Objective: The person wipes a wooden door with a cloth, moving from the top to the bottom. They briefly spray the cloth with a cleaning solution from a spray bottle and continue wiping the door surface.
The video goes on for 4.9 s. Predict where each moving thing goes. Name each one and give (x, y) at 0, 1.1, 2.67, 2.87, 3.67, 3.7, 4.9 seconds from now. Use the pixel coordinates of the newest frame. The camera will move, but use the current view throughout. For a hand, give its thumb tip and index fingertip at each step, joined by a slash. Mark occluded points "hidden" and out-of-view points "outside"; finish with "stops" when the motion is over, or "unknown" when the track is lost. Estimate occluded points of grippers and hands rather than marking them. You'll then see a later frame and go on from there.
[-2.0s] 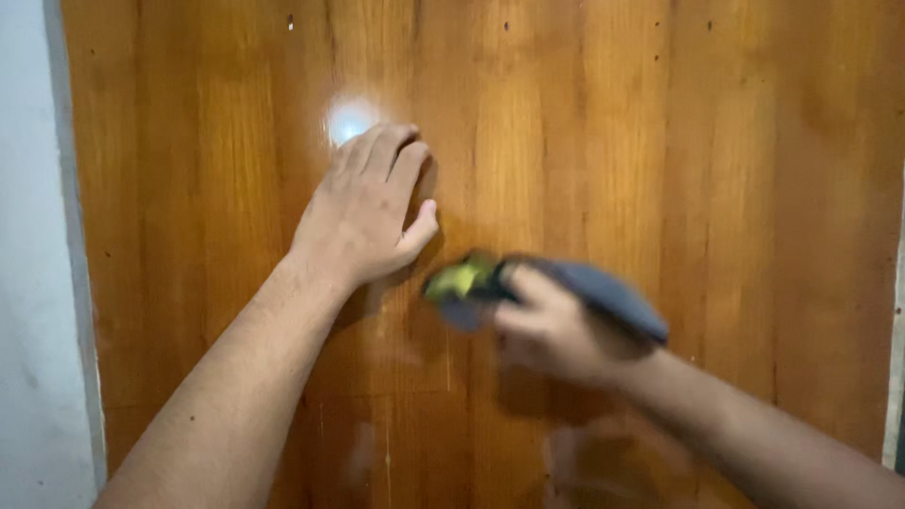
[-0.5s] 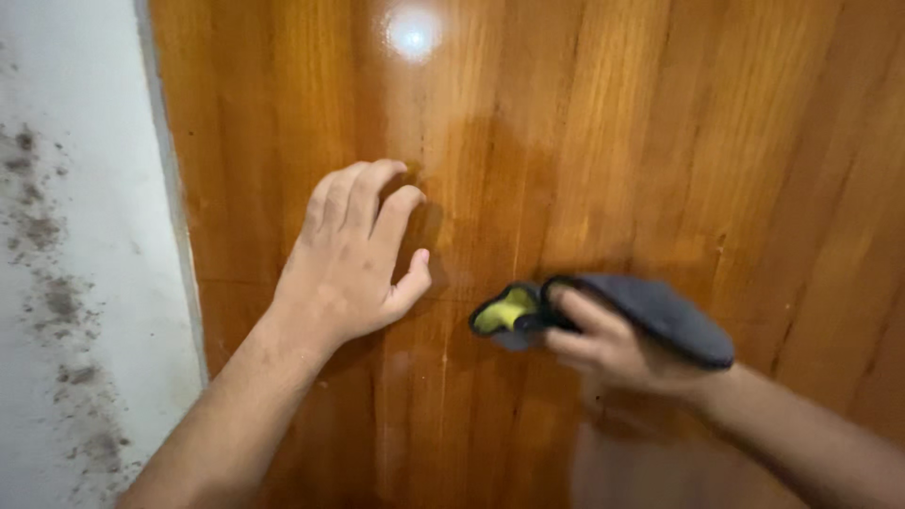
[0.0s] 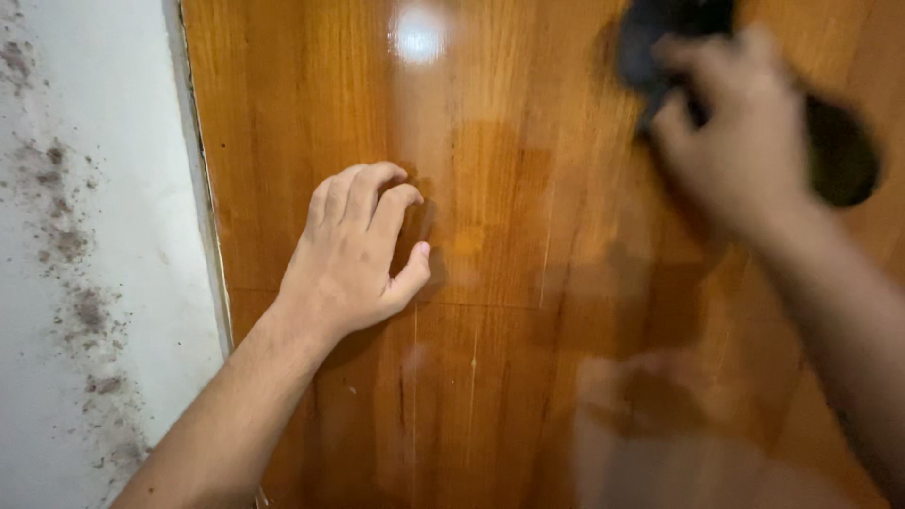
gray and yellow cleaning cloth: (728, 71) (593, 176) (665, 144) (670, 146) (508, 359) (507, 335) (409, 275)
left hand: (419, 246)/(410, 198) (379, 307)/(372, 263) (313, 363)/(305, 354) (303, 373)/(296, 362) (313, 421)/(315, 402) (307, 425)/(310, 406) (159, 372)/(190, 349)
right hand: (675, 104)/(678, 65) (552, 226)/(531, 183) (548, 160)/(532, 149) (550, 128)/(540, 138) (473, 384)/(474, 382) (469, 369)/(475, 363) (397, 273)/(370, 259)

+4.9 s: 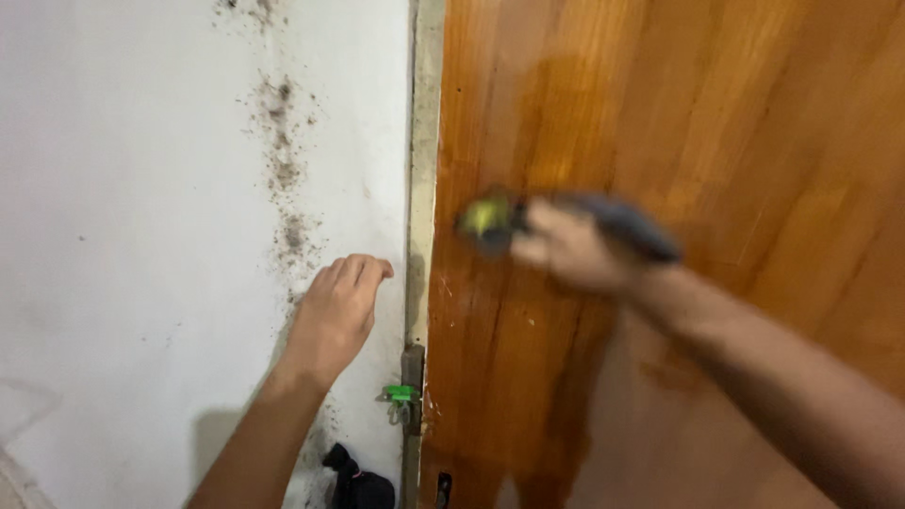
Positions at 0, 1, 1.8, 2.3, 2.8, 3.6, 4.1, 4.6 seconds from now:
gray and yellow cleaning cloth: (566, 221) (553, 133) (508, 241) (499, 318) (664, 244) (745, 350) (798, 313) (845, 399)
left hand: (359, 289)/(384, 272) (387, 289)/(384, 273) (375, 332)/(375, 320) (406, 349)/(407, 338) (463, 355)/(462, 344) (571, 379)/(568, 365) (562, 367)/(563, 359) (618, 442)/(605, 426)
right hand: (553, 218)/(529, 203) (499, 175)/(492, 162) (473, 249)/(452, 243) (463, 330)/(458, 327) (621, 269)/(623, 268) (714, 382)/(717, 369) (750, 330)/(760, 334) (815, 411)/(796, 409)

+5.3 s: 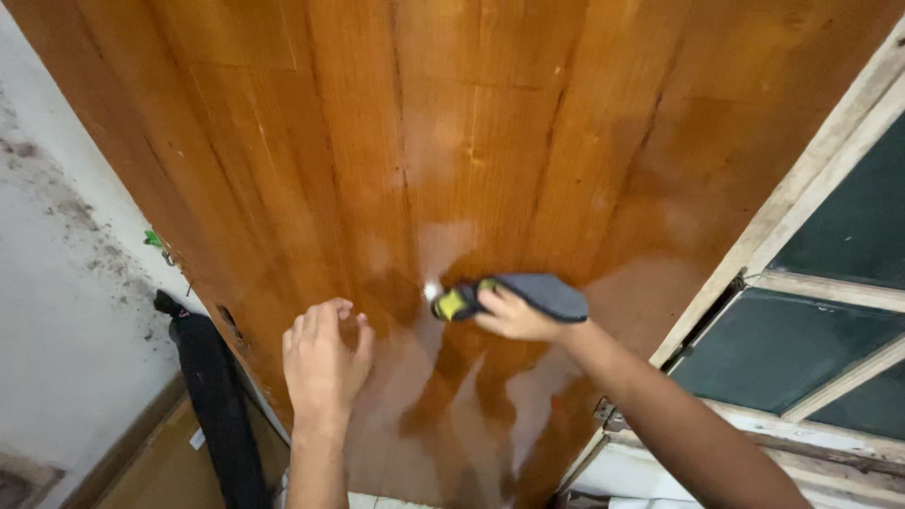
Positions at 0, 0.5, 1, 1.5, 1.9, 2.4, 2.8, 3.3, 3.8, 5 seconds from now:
gray and yellow cleaning cloth: (509, 296) (644, 86) (534, 330) (681, 128) (552, 336) (743, 54) (631, 220) (652, 286) (698, 209) (672, 279)
left hand: (360, 317)/(346, 306) (375, 309)/(361, 299) (386, 312)/(372, 302) (403, 311)/(385, 299) (424, 317)/(408, 304) (437, 296)/(423, 283) (450, 287)/(437, 276) (497, 333)/(482, 327) (499, 348)/(481, 342) (505, 364)/(494, 356)
right hand: (491, 312)/(486, 304) (585, 114)/(586, 113) (512, 344)/(509, 331) (630, 147)/(630, 145) (538, 351)/(532, 344) (686, 89)/(686, 61) (595, 246)/(598, 227) (636, 304)/(634, 305) (667, 231)/(665, 228) (647, 306)/(646, 301)

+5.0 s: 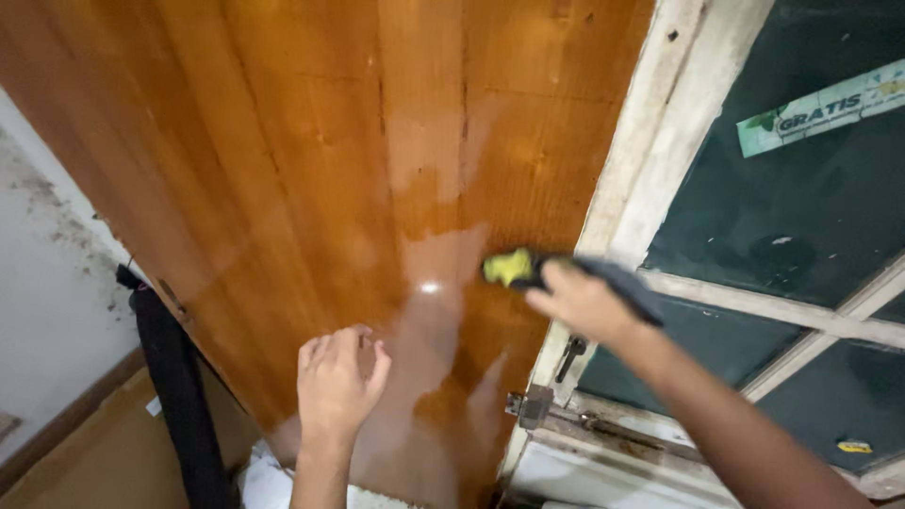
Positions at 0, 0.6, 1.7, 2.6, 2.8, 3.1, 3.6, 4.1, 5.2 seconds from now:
gray and yellow cleaning cloth: (566, 274) (606, 118) (588, 47) (430, 165) (424, 106) (372, 216) (342, 120) (323, 245) (305, 278)
left hand: (377, 344)/(366, 335) (372, 335)/(362, 330) (258, 305)/(254, 305) (251, 321)/(238, 322) (232, 334)/(215, 332) (228, 347)/(210, 344) (189, 310)/(176, 306) (178, 277)/(169, 271) (179, 278)/(176, 273)
right hand: (540, 300)/(539, 295) (577, 142)/(574, 139) (539, 92)/(547, 91) (436, 192)/(429, 185) (410, 122)/(405, 111) (373, 235)/(367, 232) (333, 131)/(334, 141) (322, 253)/(313, 255) (306, 288)/(296, 288)

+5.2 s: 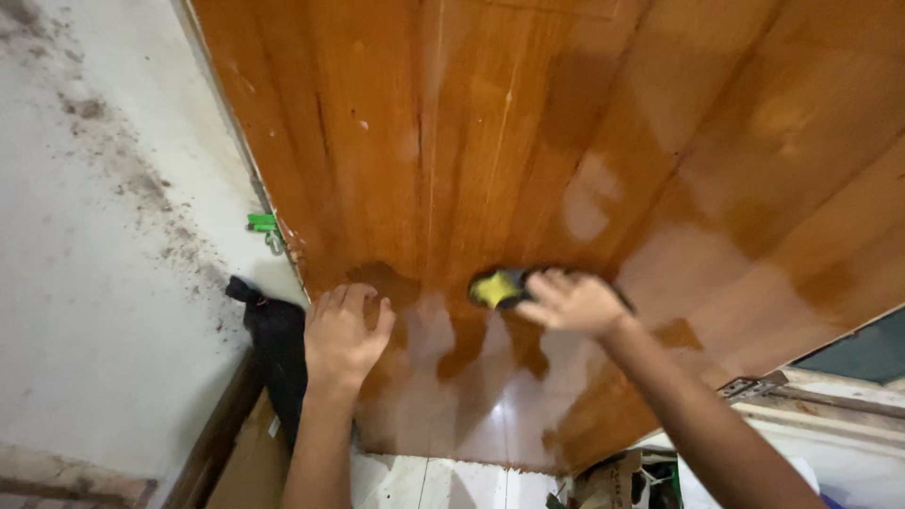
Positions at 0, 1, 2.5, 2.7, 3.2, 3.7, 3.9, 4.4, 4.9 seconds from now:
gray and yellow cleaning cloth: (537, 287) (510, 312) (572, 247) (629, 67) (532, 82) (451, 295) (490, 230) (484, 241) (457, 275)
left hand: (383, 302)/(370, 295) (380, 320)/(367, 316) (360, 369)/(344, 365) (345, 343)/(330, 338) (325, 339)/(315, 335) (329, 368)/(319, 366) (324, 373)/(314, 367) (339, 371)/(330, 366) (328, 366)/(319, 360)
right hand: (540, 299)/(529, 300) (506, 328)/(501, 328) (577, 268)/(566, 268) (618, 91)/(611, 94) (513, 108)/(523, 125) (454, 308)/(446, 309) (493, 244)/(488, 251) (478, 256)/(474, 259) (459, 292)/(452, 291)

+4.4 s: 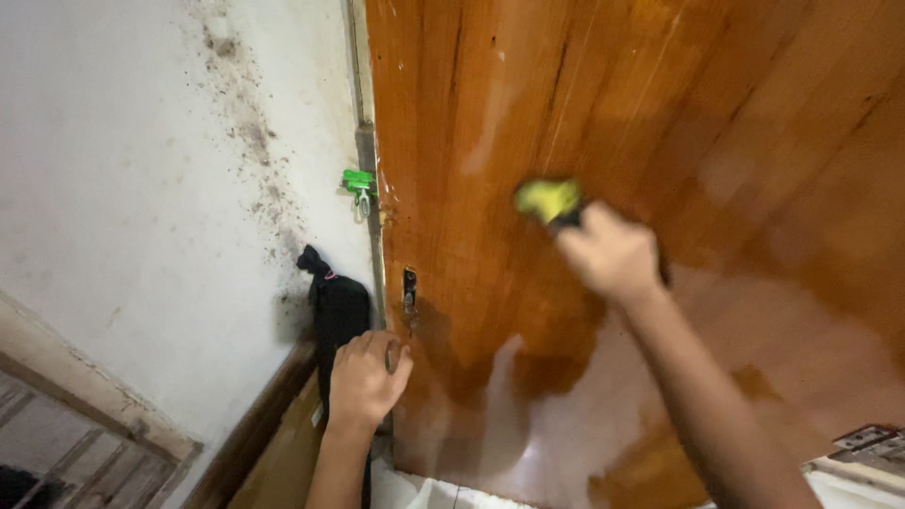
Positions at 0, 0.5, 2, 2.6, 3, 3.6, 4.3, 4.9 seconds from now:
gray and yellow cleaning cloth: (580, 219) (540, 259) (494, 199) (416, 168) (408, 224) (464, 236) (592, 247) (732, 218)
left hand: (403, 350)/(394, 345) (393, 343)/(384, 335) (352, 347)/(342, 341) (318, 337)/(307, 330) (311, 335)/(298, 333) (306, 332)/(292, 328) (428, 372)/(419, 355) (520, 398)/(505, 360)
right hand: (572, 235)/(567, 238) (541, 278)/(534, 276) (490, 222)/(486, 227) (419, 188)/(415, 186) (414, 237)/(404, 232) (475, 252)/(453, 243) (595, 277)/(569, 254) (748, 253)/(732, 236)

